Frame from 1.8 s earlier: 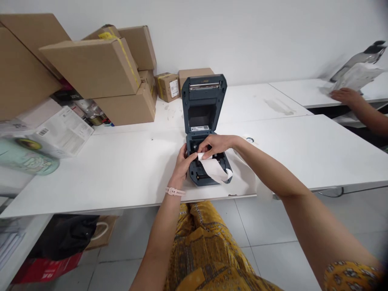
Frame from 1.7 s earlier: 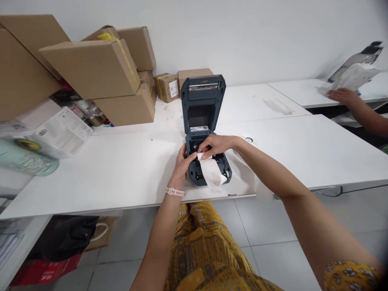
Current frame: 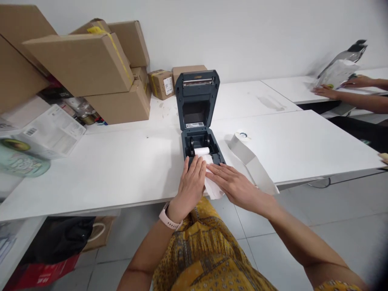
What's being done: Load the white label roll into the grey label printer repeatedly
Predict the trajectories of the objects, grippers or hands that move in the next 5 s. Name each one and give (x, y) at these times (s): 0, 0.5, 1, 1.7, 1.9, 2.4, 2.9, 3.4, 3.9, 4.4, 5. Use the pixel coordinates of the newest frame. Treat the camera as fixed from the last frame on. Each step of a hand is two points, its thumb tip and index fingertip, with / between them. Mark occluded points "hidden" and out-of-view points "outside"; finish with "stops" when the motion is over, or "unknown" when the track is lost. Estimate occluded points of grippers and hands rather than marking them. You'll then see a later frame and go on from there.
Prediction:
grey label printer: (198, 129) (198, 129) (203, 147) (204, 149) (205, 149) (205, 150) (204, 150) (203, 150) (205, 147) (202, 136) (199, 129)
small white paper roll: (202, 152) (202, 151) (209, 172) (213, 187) (214, 188) (213, 189) (214, 187) (212, 189) (202, 153) stops
left hand: (200, 179)/(208, 161) (207, 189)/(220, 183) (213, 192)/(218, 188) (213, 198)/(214, 188) (212, 193)/(216, 189) (203, 180)/(210, 196) (214, 177)/(214, 194) (209, 184)/(210, 199) (186, 171)/(185, 153) (190, 148)/(183, 137) (192, 151)/(182, 135)
right hand: (223, 183)/(202, 174) (230, 58)/(218, 59) (220, 152)/(206, 141) (216, 160)/(220, 142) (216, 159)/(219, 143) (215, 159)/(215, 151) (215, 159)/(211, 153) (209, 160)/(205, 159) (226, 168)/(227, 149) (224, 107)/(229, 75) (200, 138)/(193, 139)

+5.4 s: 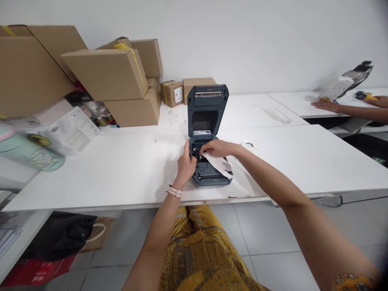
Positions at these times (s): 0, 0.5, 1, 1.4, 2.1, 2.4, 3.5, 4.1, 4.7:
grey label printer: (206, 136) (206, 136) (206, 137) (207, 137) (209, 136) (207, 136) (202, 136) (210, 142) (212, 150)
small white paper roll: (207, 154) (206, 157) (236, 147) (233, 159) stops
large white label roll: (248, 147) (248, 147) (248, 147) (248, 147) (247, 147) (239, 148) (205, 152) (210, 157) (208, 158)
left hand: (194, 159)/(187, 140) (194, 158)/(188, 140) (193, 158)/(191, 142) (193, 157)/(191, 143) (193, 157)/(188, 142) (193, 157)/(189, 142) (192, 157)/(192, 144) (193, 157)/(192, 145) (221, 186)/(214, 170)
right hand: (208, 151)/(199, 156) (211, 158)/(199, 154) (242, 150)/(228, 145) (235, 155)/(227, 148) (239, 155)/(238, 145) unknown

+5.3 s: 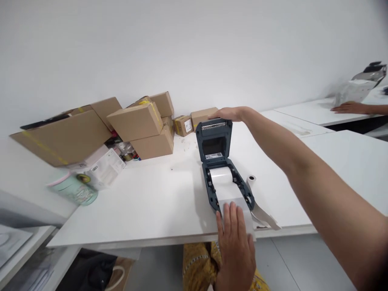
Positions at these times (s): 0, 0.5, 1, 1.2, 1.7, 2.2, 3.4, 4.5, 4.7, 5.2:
grey label printer: (218, 162) (223, 175) (222, 174) (223, 174) (221, 174) (221, 177) (225, 181) stops
large white label roll: (221, 176) (238, 214) (247, 218) (243, 217) (234, 214) (241, 223) (223, 175) stops
left hand: (244, 230)/(239, 207) (235, 235)/(245, 223) (236, 232)/(247, 228) (234, 234)/(244, 232) (222, 230)/(223, 223) (235, 212)/(229, 232) (207, 196)/(203, 184) (208, 196)/(204, 184) (208, 196)/(205, 183) (204, 196)/(203, 182)
right hand: (206, 114)/(209, 124) (227, 184)/(216, 173) (223, 219)/(202, 201) (222, 220)/(202, 207) (215, 190)/(204, 177) (217, 176)/(208, 165) (228, 179)/(237, 160) (257, 190)/(246, 180) stops

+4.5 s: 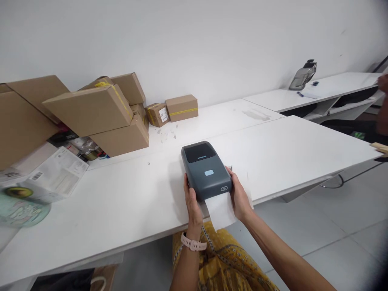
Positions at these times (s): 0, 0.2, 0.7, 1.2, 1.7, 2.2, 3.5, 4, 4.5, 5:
grey label printer: (206, 170) (205, 170) (206, 169) (206, 160) (198, 152) (200, 153) (199, 154) (201, 155) (201, 154) (197, 151)
small white paper roll: (230, 168) (230, 168) (230, 168) (230, 168) (230, 168) (236, 171) (247, 155) (250, 172) (226, 152) (228, 153)
left hand: (190, 187)/(185, 175) (189, 187)/(185, 175) (186, 188)/(184, 173) (183, 171)/(182, 158) (191, 177)/(179, 167) (191, 177)/(180, 167) (185, 137)/(181, 137) (188, 139)/(182, 138) (188, 140)/(181, 138) (181, 128)/(179, 134)
right hand: (234, 173)/(224, 165) (235, 172)/(224, 165) (235, 172)/(224, 164) (232, 144)/(215, 139) (215, 99)/(199, 106) (239, 176)/(229, 171) (239, 162)/(242, 155) (239, 179)/(244, 172) (215, 156)/(219, 152) (228, 162)/(226, 162)

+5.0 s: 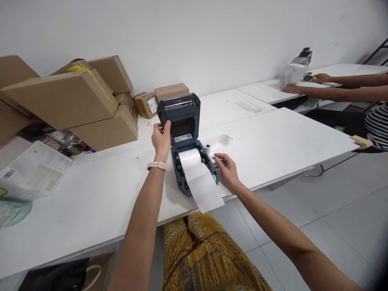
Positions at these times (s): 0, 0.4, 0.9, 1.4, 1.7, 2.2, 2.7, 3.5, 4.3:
small white paper roll: (208, 148) (208, 148) (208, 148) (208, 148) (208, 148) (208, 148) (204, 148) (170, 176) (185, 167)
large white label roll: (190, 158) (189, 158) (189, 158) (197, 153) (233, 164) (218, 158) stops
left hand: (167, 121)/(166, 127) (171, 133)/(168, 130) (180, 167)/(172, 151) (179, 167)/(171, 151) (180, 167)/(171, 150) (179, 166)/(171, 151) (179, 167)/(171, 151) (181, 165)/(173, 152) (184, 162)/(174, 150)
right hand: (215, 156)/(214, 155) (199, 158)/(197, 159) (191, 165)/(180, 152) (207, 165)/(186, 148) (231, 173)/(227, 152) (227, 143)/(223, 143) (210, 150)/(204, 149) (187, 168)/(186, 163) unknown

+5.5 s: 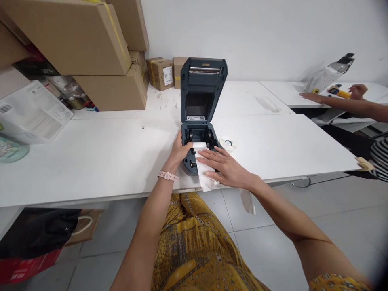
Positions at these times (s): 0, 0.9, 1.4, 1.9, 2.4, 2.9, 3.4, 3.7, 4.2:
grey label printer: (201, 120) (202, 124) (203, 144) (204, 143) (204, 142) (204, 141) (204, 139) (203, 140) (205, 138)
small white paper roll: (199, 147) (209, 178) (209, 178) (209, 178) (209, 178) (211, 174) (209, 169) stops
left hand: (193, 142)/(187, 127) (205, 172)/(184, 155) (205, 178)/(186, 157) (204, 177)/(185, 155) (191, 179)/(185, 174) (213, 168)/(212, 184) (197, 178)/(200, 192) (179, 170)/(185, 172) (183, 162)/(179, 151)
right hand: (205, 173)/(195, 159) (238, 54)/(218, 60) (222, 164)/(214, 153) (220, 156)/(219, 143) (219, 155)/(214, 144) (220, 155)/(214, 144) (209, 152)/(204, 149) (202, 153)/(202, 151) (214, 160)/(220, 137)

